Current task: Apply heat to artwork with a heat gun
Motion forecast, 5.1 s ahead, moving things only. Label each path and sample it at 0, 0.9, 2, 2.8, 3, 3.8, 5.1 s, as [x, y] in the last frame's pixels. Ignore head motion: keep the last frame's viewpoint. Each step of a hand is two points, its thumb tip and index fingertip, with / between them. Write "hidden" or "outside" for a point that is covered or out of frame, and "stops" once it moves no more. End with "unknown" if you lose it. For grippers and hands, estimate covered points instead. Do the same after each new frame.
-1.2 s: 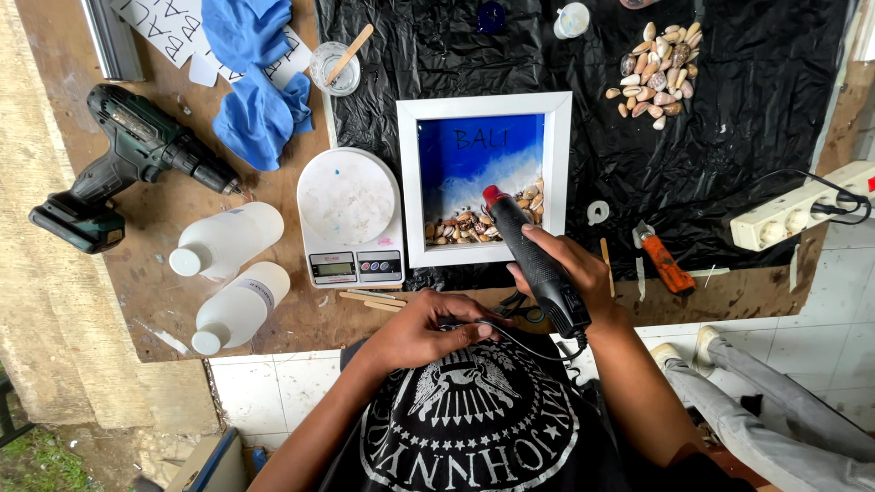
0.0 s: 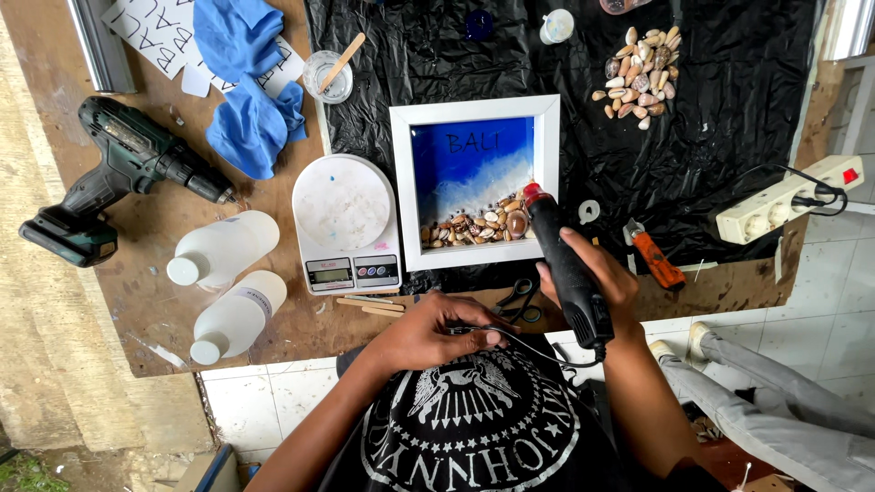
black heat gun with red nozzle: [569, 267] [567, 282] [546, 247] [553, 228] [542, 235] [501, 232] [531, 277]
left hand: [498, 341]/[500, 348] [510, 350]/[511, 354] [490, 341]/[490, 346] [491, 334]/[490, 344] [489, 335]/[489, 343] [470, 333]/[475, 339] [549, 323]/[556, 294]
right hand: [539, 263]/[557, 234] [537, 280]/[558, 255] [520, 248]/[534, 216] [528, 224]/[541, 196] [514, 236]/[527, 205] [477, 239]/[481, 203] [536, 307]/[570, 280]

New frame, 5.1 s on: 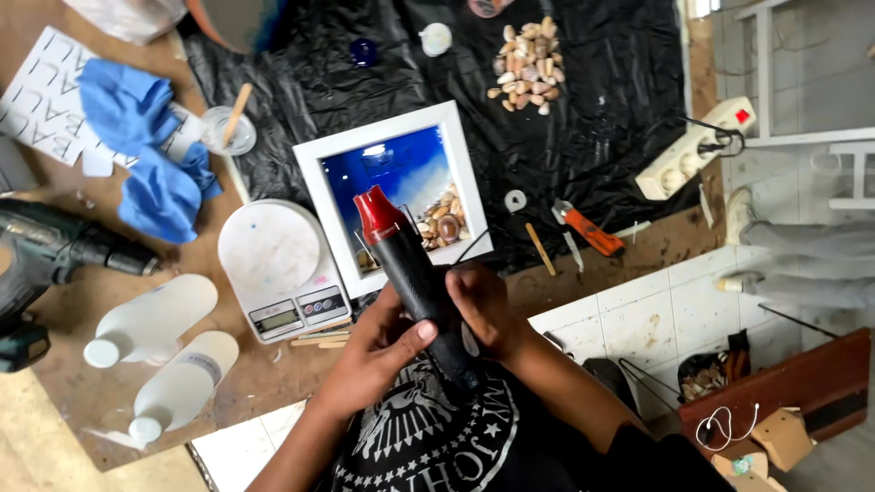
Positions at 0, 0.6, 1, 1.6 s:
black heat gun with red nozzle: [417, 287] [511, 292] [501, 314] [375, 360]
left hand: [434, 329]/[444, 297] [535, 353]/[545, 310] [513, 365]/[524, 318] [375, 410]/[411, 337]
right hand: [441, 312]/[453, 280] [559, 401]/[554, 332] [612, 412]/[542, 317] [448, 158]/[432, 139]

